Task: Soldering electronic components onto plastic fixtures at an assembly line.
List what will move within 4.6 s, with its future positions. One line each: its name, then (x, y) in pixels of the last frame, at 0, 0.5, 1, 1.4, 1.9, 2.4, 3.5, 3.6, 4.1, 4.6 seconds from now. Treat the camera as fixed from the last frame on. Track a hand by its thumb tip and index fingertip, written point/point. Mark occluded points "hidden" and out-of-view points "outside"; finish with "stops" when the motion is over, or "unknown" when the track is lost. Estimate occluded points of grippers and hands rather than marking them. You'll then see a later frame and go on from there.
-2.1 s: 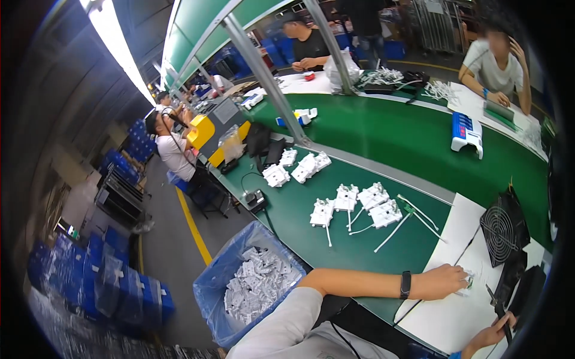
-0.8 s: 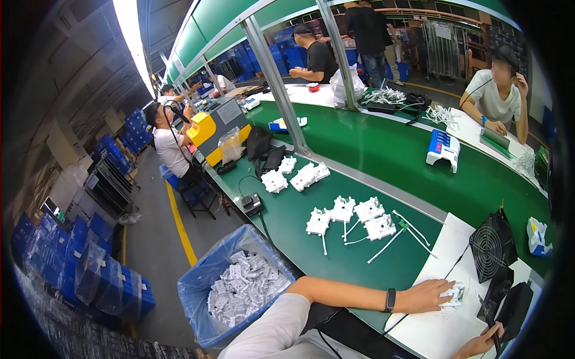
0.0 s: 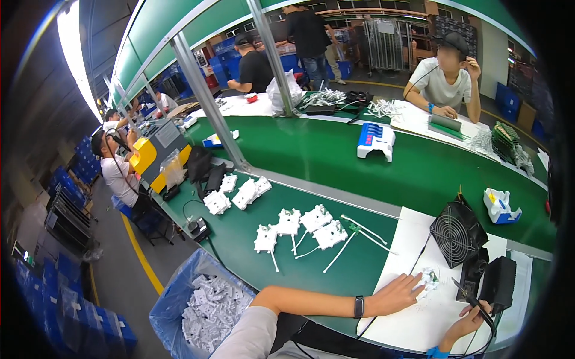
black soldering iron: (473, 302) (468, 300) (447, 301) (444, 296) (444, 296) (443, 300) (447, 303) (448, 303) (452, 301) (451, 300)
right hand: (481, 305)/(481, 302) (473, 306)/(476, 307) (451, 304)/(453, 309) (444, 299)/(448, 300) (445, 299)/(450, 301) (445, 301)/(448, 305) (451, 303)/(453, 309) (452, 303)/(453, 309) (461, 300)/(459, 307) (460, 299)/(458, 308)

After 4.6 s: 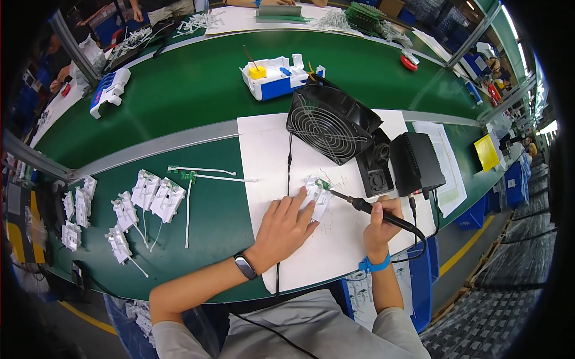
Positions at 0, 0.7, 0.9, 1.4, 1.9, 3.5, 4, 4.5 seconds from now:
black soldering iron: (363, 206) (390, 206) (411, 183) (410, 171) (392, 159) (381, 153) stops
white plastic fixture: (315, 197) (317, 198) (315, 195) (316, 197) (315, 195) (306, 193) (306, 194) (292, 231)
left hand: (311, 223)/(310, 202) (311, 223)/(310, 203) (312, 223)/(311, 203) (312, 222)/(310, 203) (312, 221)/(309, 203) (306, 224)/(300, 204) (309, 218)/(299, 205) (290, 251)/(279, 230)
right hand: (375, 201)/(377, 209) (408, 205)/(405, 212) (426, 185)/(422, 193) (423, 165)/(421, 177) (385, 154)/(390, 154) (358, 229)/(357, 231) (358, 228)/(357, 230) (363, 225)/(360, 229)

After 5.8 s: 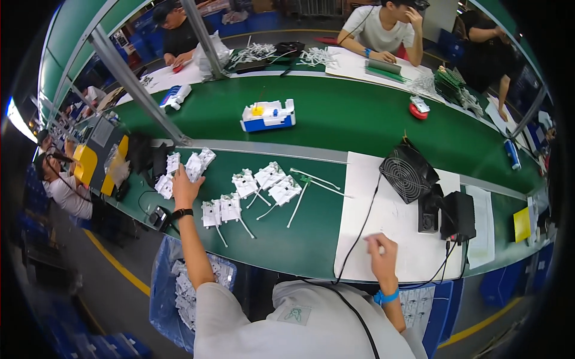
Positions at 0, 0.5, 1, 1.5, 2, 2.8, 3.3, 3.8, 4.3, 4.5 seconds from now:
white plastic fixture: (194, 167) (197, 165) (260, 172) (279, 185) (291, 196) (332, 210) (334, 223) (367, 212) (371, 224) (381, 231)
small green circuit board with white wire: (314, 177) (304, 170) (314, 148) (319, 188) (321, 207) (365, 219) (350, 226) (368, 202) (376, 216) (388, 227)
left hand: (201, 177)/(181, 163) (203, 173)/(187, 166) (244, 173)/(260, 162) (291, 198)/(268, 159) (308, 214)/(285, 171) (329, 234)/(329, 184) (338, 216)/(341, 204) (364, 200)/(365, 195) (379, 218)/(381, 204) (388, 227)/(391, 212)
right hand: (367, 239)/(365, 240) (300, 169)/(305, 163) (313, 148)/(317, 146) (320, 171)/(318, 175) (320, 182)/(330, 192) (349, 204)/(344, 205) (349, 215)/(348, 211) (360, 231)/(360, 225) (432, 220)/(440, 224) (436, 204)/(442, 208)

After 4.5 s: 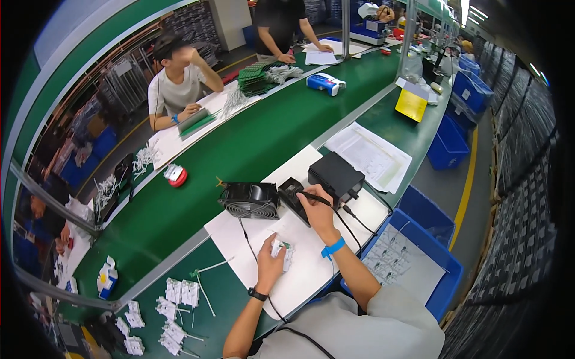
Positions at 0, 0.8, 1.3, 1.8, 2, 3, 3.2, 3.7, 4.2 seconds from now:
black soldering iron: (307, 196) (328, 215) (314, 233) (312, 233) (311, 233) (313, 239) stops
left hand: (282, 247)/(274, 234) (290, 249)/(273, 230) (284, 258)/(282, 243) stops
right hand: (299, 194)/(307, 191) (325, 214)/(332, 213) (319, 226)/(323, 228) (315, 227)/(320, 229) (313, 227)/(319, 229) (316, 233)/(321, 233) (314, 234)/(320, 235) stops

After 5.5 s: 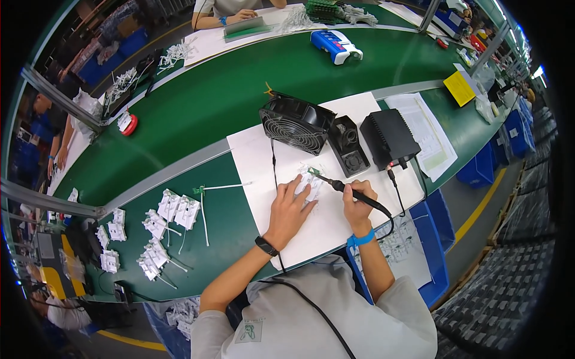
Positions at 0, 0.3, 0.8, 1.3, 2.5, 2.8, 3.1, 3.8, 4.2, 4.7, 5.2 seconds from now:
black soldering iron: (340, 186) (335, 185) (333, 185) (341, 186) (343, 191) (375, 171) (372, 149) (360, 141) (353, 139) stops
small green circuit board with white wire: (313, 171) (312, 172) (311, 172) (313, 172) (314, 172) (315, 169) (321, 174) (328, 180) (329, 179) (330, 176) (320, 181)
right hand: (345, 184)/(352, 188) (337, 184)/(343, 186) (336, 185)/(343, 187) (343, 186)/(350, 189) (346, 189)/(353, 193) (380, 170)/(381, 177) (364, 141)/(366, 145) (350, 144)/(354, 138) (345, 174)/(354, 168) (338, 171)/(338, 171) (341, 175)/(340, 175)

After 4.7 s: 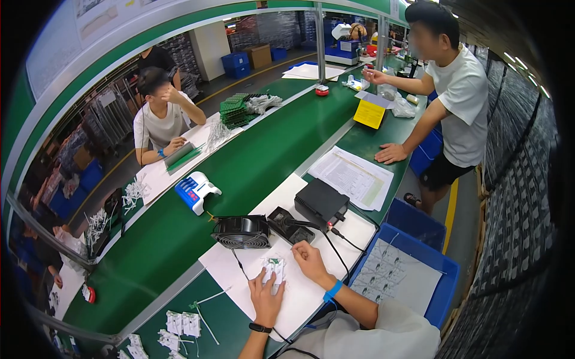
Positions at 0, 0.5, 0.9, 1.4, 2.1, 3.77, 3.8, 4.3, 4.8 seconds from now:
white plastic fixture: (274, 270) (271, 277) (257, 280) outside outside stops
white plastic fixture: outside outside outside outside outside (195, 351) (198, 349) (216, 345) (222, 338)
small green circuit board with white wire: (274, 261) (269, 267) (247, 279) (203, 328) outside stops
small green circuit board with white wire: (207, 326) (207, 326) (207, 326) (207, 326) (211, 317) (186, 336) (188, 336) (196, 316) (200, 315)
small green circuit board with white wire: (214, 296) (214, 296) (214, 296) (214, 296) (196, 292) (191, 338) (193, 339) (209, 337) (249, 326)
left hand: (283, 284)/(274, 275) (280, 287)/(272, 278) (271, 292)/(260, 283) outside outside (165, 342)/(190, 327) (169, 340)/(196, 328) (191, 328)/(223, 326) (197, 324)/(233, 331)
right hand: (293, 250)/(293, 250) (296, 252)/(295, 252) (310, 242)/(308, 241) (257, 299)/(256, 298) (192, 298)/(189, 293) (191, 338)/(183, 339) (193, 339)/(185, 340) (205, 335)/(202, 333) (217, 326)/(204, 319)

